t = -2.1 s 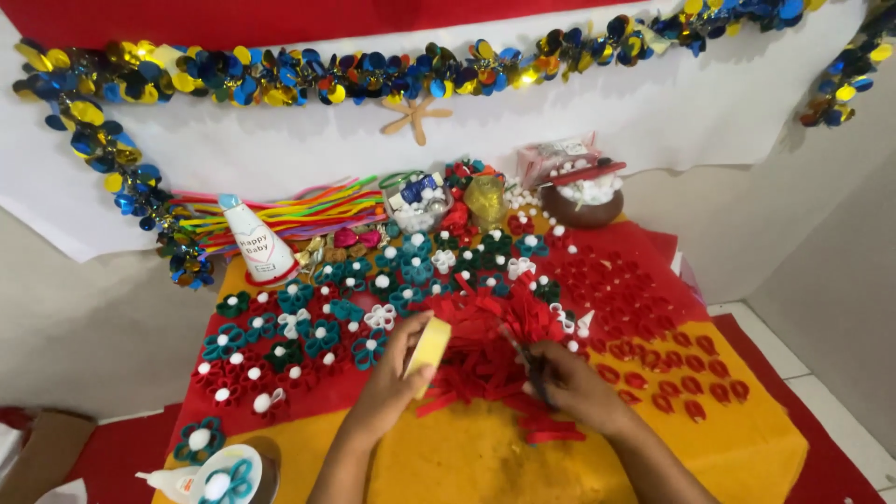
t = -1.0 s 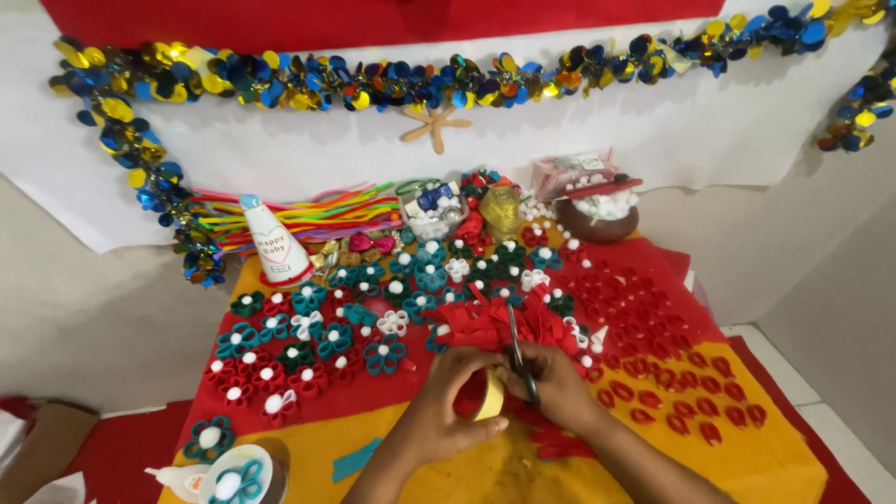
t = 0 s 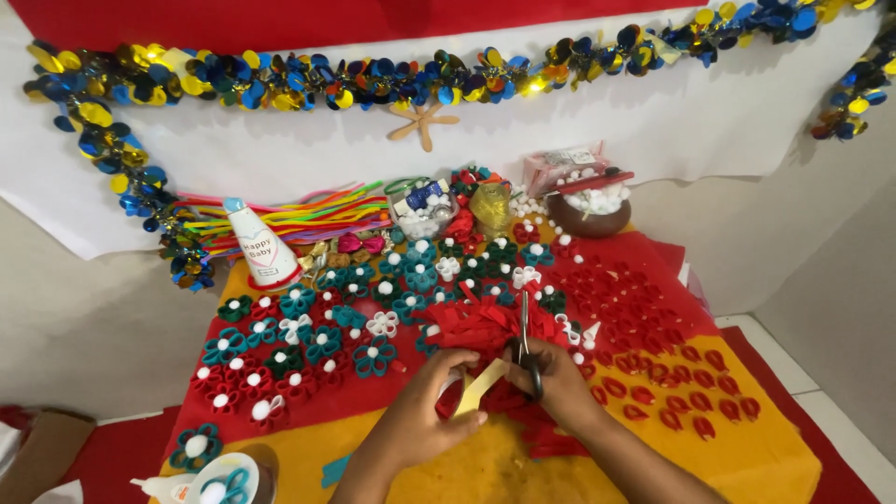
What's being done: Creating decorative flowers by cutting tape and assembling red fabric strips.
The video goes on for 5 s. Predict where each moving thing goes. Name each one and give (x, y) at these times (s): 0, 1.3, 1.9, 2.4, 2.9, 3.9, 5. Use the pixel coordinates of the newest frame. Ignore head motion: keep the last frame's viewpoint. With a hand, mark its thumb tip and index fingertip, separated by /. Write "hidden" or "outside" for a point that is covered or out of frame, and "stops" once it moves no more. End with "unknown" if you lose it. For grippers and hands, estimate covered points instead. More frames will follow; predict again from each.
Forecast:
roll of yellow-backed tape: (463, 393) (430, 362) (430, 373) (425, 374) (424, 374) (422, 374) (397, 410)
black-handled scissors: (526, 350) (526, 341) (512, 381) (515, 380) (515, 377) (513, 378) (536, 400)
left hand: (480, 417)/(474, 362) (439, 379)/(457, 318) (438, 388)/(461, 320) (434, 392)/(462, 321) (433, 393)/(461, 323) (434, 390)/(459, 321) (422, 417)/(458, 364)
right hand: (509, 375)/(505, 365) (512, 351)/(497, 342) (505, 400)/(501, 408) (509, 399)/(510, 407) (510, 397)/(511, 406) (510, 398)/(516, 408) (541, 431)/(550, 423)

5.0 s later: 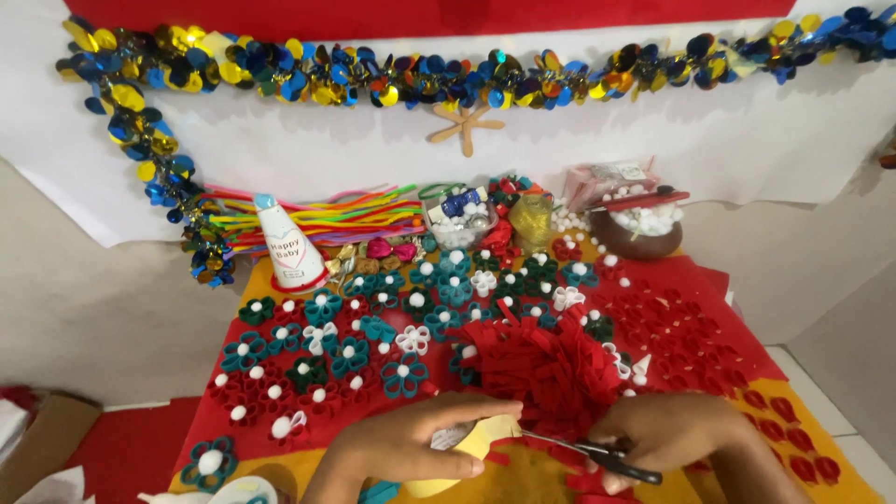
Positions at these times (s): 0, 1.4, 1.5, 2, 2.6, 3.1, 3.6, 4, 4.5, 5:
roll of yellow-backed tape: (444, 459) (452, 459) (450, 460) (445, 456) (457, 478) (457, 473) (465, 461) (474, 458) (447, 471) (434, 471)
black-handled scissors: (595, 452) (579, 453) (581, 453) (592, 435) (543, 415) (546, 404) (567, 392) (561, 392) (607, 344) (550, 420)
small snippet of yellow tape: hidden (520, 452) (520, 453) (537, 411) (501, 372) (509, 360) (565, 341) (553, 353) (612, 291) (511, 370)
left hand: (472, 470)/(513, 409) (476, 478)/(517, 431) (476, 479)/(517, 430) (469, 471)/(501, 408) (458, 458)/(500, 414) (454, 440)/(487, 394) (457, 427)/(498, 386) (469, 423)/(504, 384) (458, 446)/(497, 430) (480, 399)/(488, 382)
right hand: (605, 493)/(609, 480) (601, 488)/(600, 485) (603, 490)/(595, 487) (620, 483)/(569, 466) (550, 440)/(524, 441) (558, 426)/(524, 430) (540, 433)/(529, 394) (541, 427)/(537, 413) (581, 348)/(579, 332) (552, 438)/(521, 446)

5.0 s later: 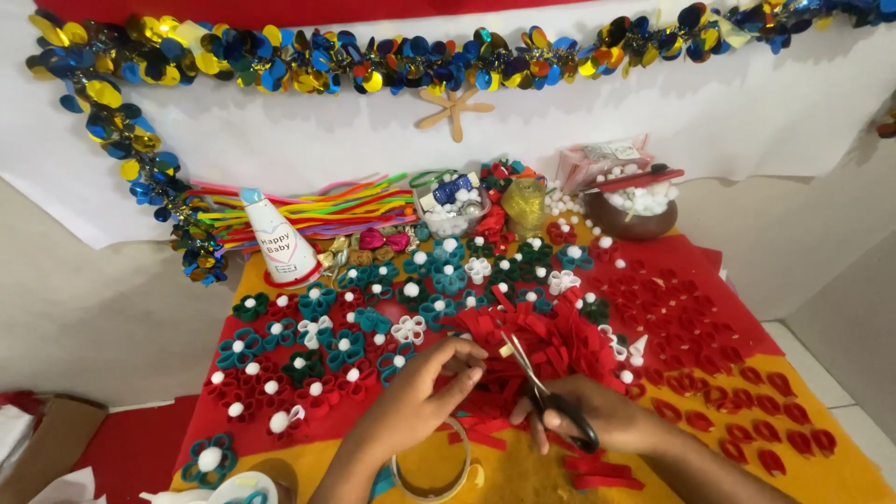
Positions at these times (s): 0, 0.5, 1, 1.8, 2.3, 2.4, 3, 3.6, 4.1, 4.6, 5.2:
black-handled scissors: (546, 398) (545, 371) (536, 398) (556, 434) (540, 429) stops
small snippet of yellow tape: (505, 350) (524, 314) (492, 351) (461, 319) (467, 323) (467, 325) (466, 323) (482, 328) (473, 319) (474, 327) (483, 331)
left hand: (476, 380)/(484, 363) (479, 368)/(478, 369) (485, 363)/(490, 359) (462, 346)/(462, 324) (469, 346)/(471, 331) (470, 349)/(472, 333) (471, 350)/(469, 330) (485, 373)/(480, 332) (483, 359)/(477, 327) (487, 367)/(470, 331) (492, 371)/(481, 332)
right hand: (547, 415)/(519, 425) (538, 398)/(516, 380) (539, 416)/(515, 410) (581, 450)/(591, 444) (570, 449)/(558, 441) (545, 405)/(543, 397) (517, 347)/(506, 330) (503, 370)/(498, 360) (511, 373)/(500, 348) (506, 374)/(502, 367) (512, 374)/(506, 367)

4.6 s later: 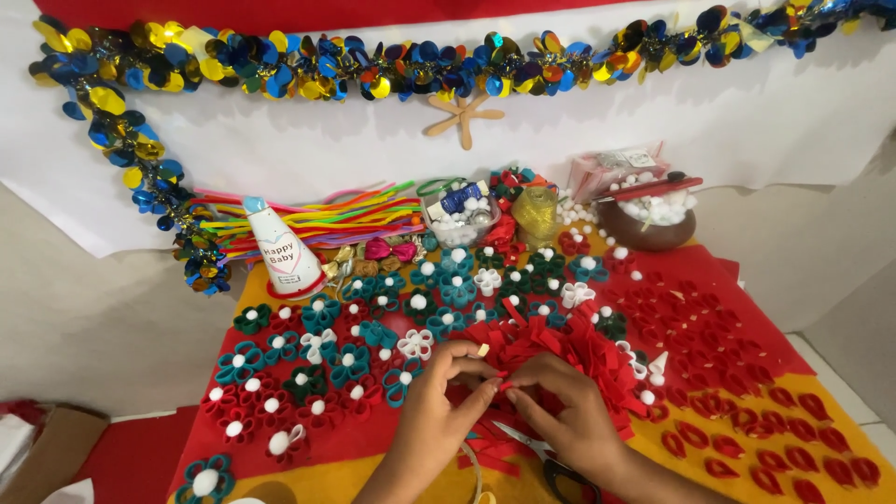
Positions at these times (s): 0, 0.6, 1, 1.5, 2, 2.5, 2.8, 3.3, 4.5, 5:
small snippet of yellow tape: (483, 350) (491, 354) (495, 356) (507, 369) hidden hidden hidden hidden hidden hidden
red fabric strip: (501, 382) (509, 383) (509, 386) (505, 401) (501, 393) (509, 390) stops
left hand: (495, 391)/(478, 353) (501, 396)/(489, 354) (501, 398)/(494, 358) (506, 417)/(506, 373) (501, 408)/(501, 357) (504, 407)/(503, 362) (506, 407)/(506, 385) stops
right hand: (515, 398)/(511, 391) (522, 398)/(515, 390) (519, 405)/(517, 399) (526, 389)/(522, 367) (534, 382)/(531, 363) (521, 404)/(525, 355) (521, 407)/(530, 355) (524, 402)/(533, 354) (520, 408)/(524, 358) (521, 410)/(528, 355)

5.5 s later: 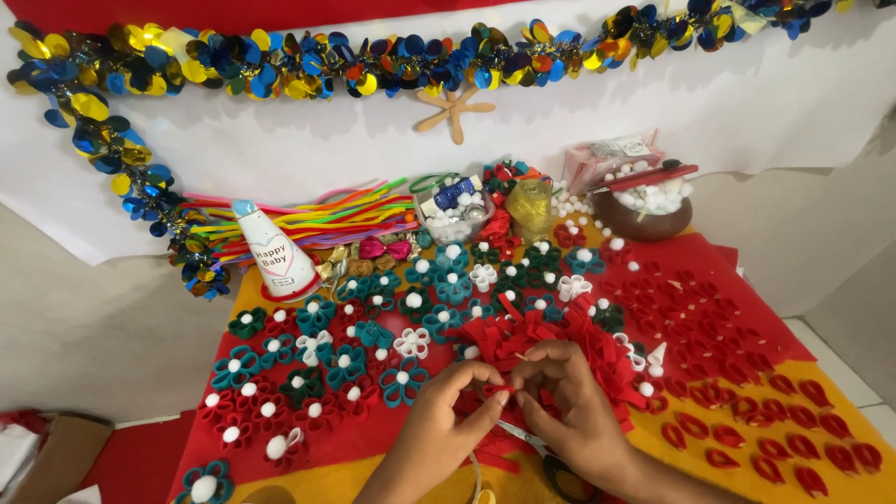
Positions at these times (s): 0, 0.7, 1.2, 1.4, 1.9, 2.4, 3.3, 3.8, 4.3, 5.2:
right hand: (524, 406)/(529, 354) (536, 402)/(521, 392) (534, 399)/(520, 389) (527, 400)/(521, 389) (520, 400)/(520, 389) (517, 407)/(526, 366) (519, 416)/(522, 404) (525, 407)/(520, 392) (526, 403)/(519, 385) (520, 404)/(513, 383)

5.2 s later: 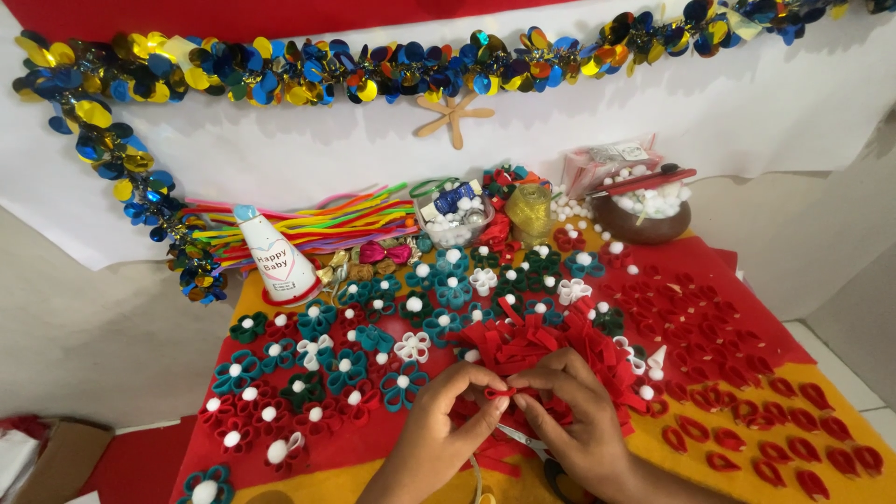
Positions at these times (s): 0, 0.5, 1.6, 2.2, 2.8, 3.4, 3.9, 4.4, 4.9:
roll of yellow-backed tape: (442, 482) (442, 482) (442, 482) (442, 482) (442, 482) (442, 482) (442, 482) (447, 491) (468, 444)
black-handled scissors: (550, 456) (550, 456) (550, 456) (550, 456) (550, 456) (550, 456) (550, 456) (565, 453) (571, 354)
red fabric strip: (501, 393) (499, 394) (513, 385) (529, 363) (620, 370) (730, 389) hidden hidden hidden
left hand: (503, 405)/(501, 392) (502, 404)/(495, 393) (503, 397)/(505, 381) (505, 399)/(514, 357) (491, 382)/(491, 349) (504, 391)/(505, 357) (493, 393)/(500, 371) outside/(489, 424) (478, 442)/(481, 400)
right hand: (521, 405)/(514, 384) (519, 408)/(511, 388) (529, 399)/(531, 383) (541, 383)/(546, 374) (626, 372)/(616, 365) (743, 388)/(739, 386) (627, 447)/(618, 437) (583, 481)/(583, 457) (582, 390)/(574, 352)

